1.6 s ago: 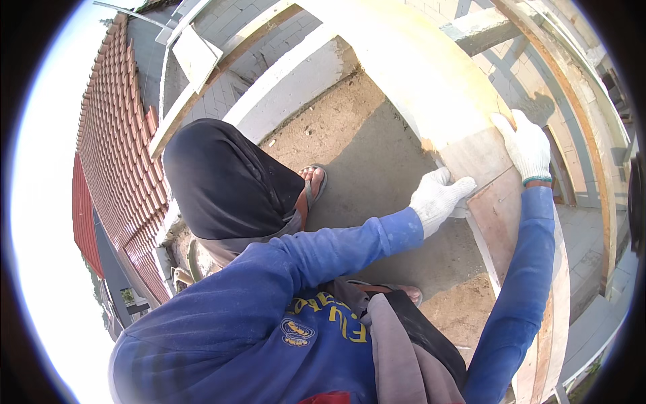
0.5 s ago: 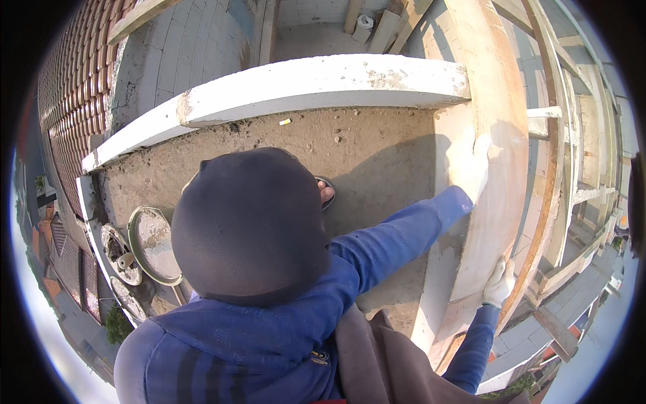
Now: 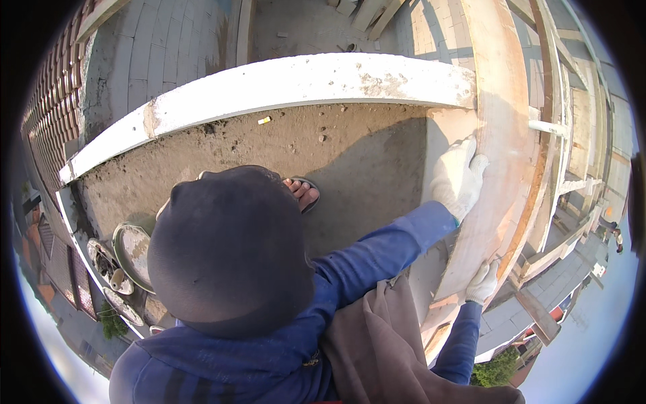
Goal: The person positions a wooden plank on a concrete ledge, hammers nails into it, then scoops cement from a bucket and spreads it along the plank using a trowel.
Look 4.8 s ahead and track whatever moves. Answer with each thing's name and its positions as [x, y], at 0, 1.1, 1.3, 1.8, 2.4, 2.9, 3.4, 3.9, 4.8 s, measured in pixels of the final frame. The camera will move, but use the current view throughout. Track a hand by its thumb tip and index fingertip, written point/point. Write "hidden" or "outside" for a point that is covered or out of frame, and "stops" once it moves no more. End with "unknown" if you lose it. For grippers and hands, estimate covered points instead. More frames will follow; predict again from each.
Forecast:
wide orange-tinted plywood plank: [502, 146] [454, 128] [449, 115] [462, 141] [468, 161] [475, 150] stops
left hand: [481, 158]/[474, 147] [471, 140]/[456, 115] [478, 133]/[464, 109] [433, 289]/[453, 277] [436, 287]/[453, 277] [427, 282]/[444, 276] [437, 286]/[447, 279] [439, 277]/[454, 275] [428, 274]/[444, 274]
right hand: [487, 262]/[487, 265] [478, 251]/[485, 247] [480, 248]/[484, 243] [481, 245]/[485, 238] [499, 268]/[499, 257] [486, 260]/[494, 258] [390, 368]/[394, 374] [310, 334]/[313, 340] [329, 322]/[332, 325]

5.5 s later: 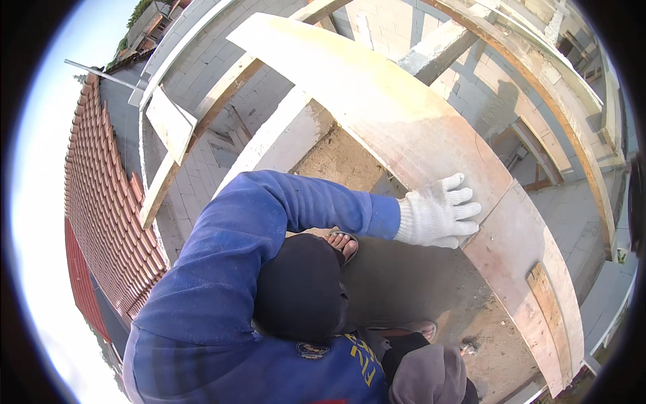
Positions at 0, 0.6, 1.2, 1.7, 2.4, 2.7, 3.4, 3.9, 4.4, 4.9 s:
left hand: [456, 243]/[474, 228] [456, 237]/[478, 224] [438, 197]/[461, 187] [441, 173]/[455, 162] [436, 164]/[446, 159] [439, 166]/[449, 159] [439, 161]/[450, 155] [439, 174]/[449, 166] [447, 207]/[465, 202] [459, 206]/[478, 210]
right hand: [440, 328]/[449, 328] [359, 388]/[362, 390] outside outside [413, 385]/[411, 385] [418, 387]/[413, 386] [414, 382]/[410, 383] [413, 378]/[409, 379] [409, 390]/[406, 390] outside

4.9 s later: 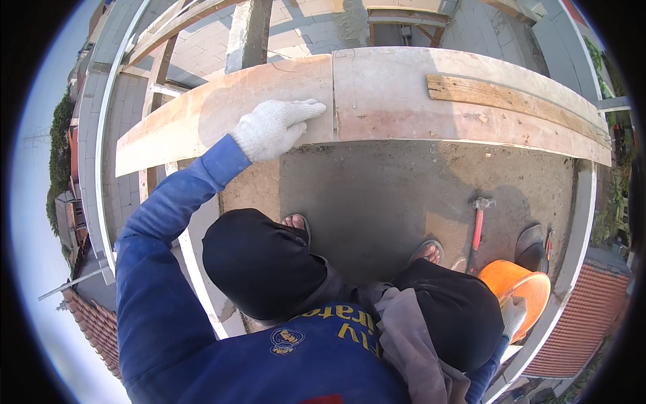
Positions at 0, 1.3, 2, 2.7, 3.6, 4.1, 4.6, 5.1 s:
red-handled hammer: [477, 230] [481, 230] [491, 192] [376, 115] [405, 110] [380, 118] [455, 209] [443, 243]
small metal nail: hidden [286, 110] [315, 107] [321, 105] [319, 108] hidden hidden hidden
left hand: [299, 125]/[319, 108] [292, 117]/[295, 111] [313, 112]/[315, 104] [317, 112]/[317, 105] [324, 134]/[308, 84] [324, 130]/[301, 75] [323, 116]/[323, 104] [285, 107]/[287, 98]
right hand: [511, 298]/[511, 297] [472, 236]/[486, 233] [482, 219]/[477, 218] [395, 148]/[404, 133] [395, 150]/[405, 138] [387, 149]/[401, 144] [455, 229]/[461, 217] [449, 278]/[458, 270]

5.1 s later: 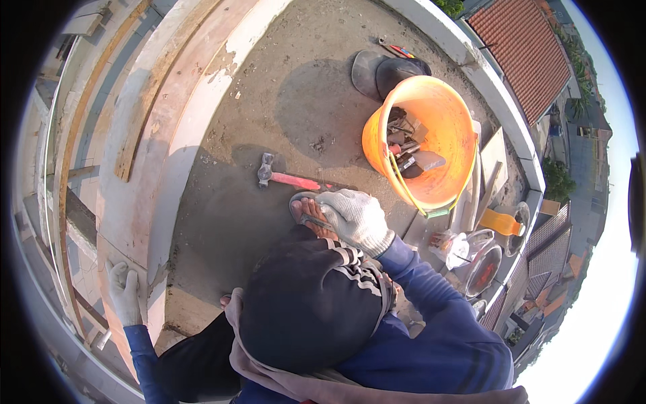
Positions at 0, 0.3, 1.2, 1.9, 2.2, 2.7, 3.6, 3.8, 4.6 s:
red-handled hammer: [303, 183] [303, 183] [303, 183] [303, 183] [303, 183] [303, 183] [303, 183] [303, 183] [292, 160]
tool with ribbed orange grip: [396, 149] [396, 149] [428, 112] [410, 115] [410, 115] [410, 115] [410, 115] [410, 115] hidden
small metal nail: hidden hidden hidden hidden hidden hidden [407, 148] [381, 150] [122, 335]
left hand: [129, 272]/[125, 264] [123, 274]/[120, 271] [120, 279]/[117, 276] [124, 275]/[122, 272] [125, 274]/[122, 271] [125, 273]/[123, 270] [108, 266]/[99, 249] [197, 237]/[191, 206] [128, 342]/[121, 334]
right hand: [326, 214]/[323, 199] [419, 146]/[414, 138] [418, 119]/[432, 119] [366, 154]/[369, 148] [373, 151]/[371, 136] [368, 145]/[373, 149] [416, 139]/[406, 140] [387, 153]/[377, 141] [288, 150]/[293, 132]

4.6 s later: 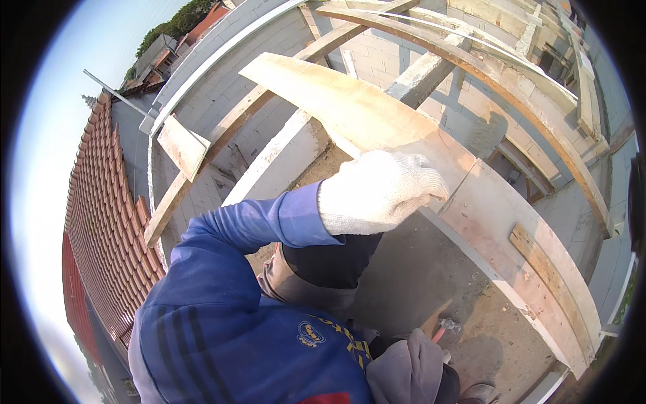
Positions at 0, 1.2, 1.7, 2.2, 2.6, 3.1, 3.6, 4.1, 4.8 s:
red-handled hammer: [439, 334] hidden [420, 114] [408, 146] [396, 140] [482, 180] [487, 215] [458, 196] [396, 178]
small metal nail: [436, 197] [312, 137] hidden hidden hidden hidden hidden hidden [331, 130]
left hand: [425, 198]/[437, 196] [313, 139]/[315, 137] [332, 133]/[334, 135] [332, 124]/[336, 127] [328, 122]/[331, 122] [320, 123]/[323, 121] [317, 123]/[319, 121] [320, 121]/[326, 121] [324, 129]/[330, 126]
right hand: [449, 336]/[459, 338] [518, 269]/[527, 280] [443, 144]/[451, 147] [418, 168]/[422, 168] [405, 161]/[411, 159] [480, 198]/[485, 203] [478, 231]/[478, 234] [462, 210]/[469, 220] [414, 198]/[422, 197]

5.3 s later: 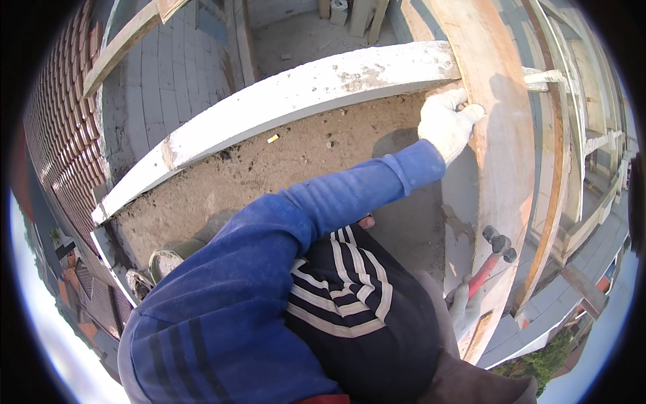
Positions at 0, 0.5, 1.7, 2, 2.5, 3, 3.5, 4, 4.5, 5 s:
wide orange-tinted plywood plank: [502, 116] [507, 139] [499, 100] stops
red-handled hammer: [479, 278] [478, 276] [508, 230] [525, 199] [525, 152] [525, 138] [528, 124] [547, 123] [517, 127] [534, 124]
small metal nail: hidden hidden [484, 45] [484, 59] [490, 68] [483, 57] [485, 57] [482, 60] [481, 62] [477, 65]
left hand: [479, 111]/[479, 100] [480, 111]/[478, 98] [486, 54]/[479, 48] [482, 63]/[477, 60] [485, 74]/[484, 67] [481, 62]/[480, 55] [483, 66]/[482, 56] [477, 65]/[478, 58] [480, 69]/[480, 61] [475, 83]/[475, 62]
right hand: [465, 286]/[463, 277] [464, 284]/[463, 275] [506, 251]/[490, 246] [517, 224]/[502, 222] [519, 180]/[508, 187] [518, 168]/[514, 169] [524, 152]/[524, 152] [534, 149]/[535, 147] [514, 155]/[523, 153] [528, 155]/[537, 151]

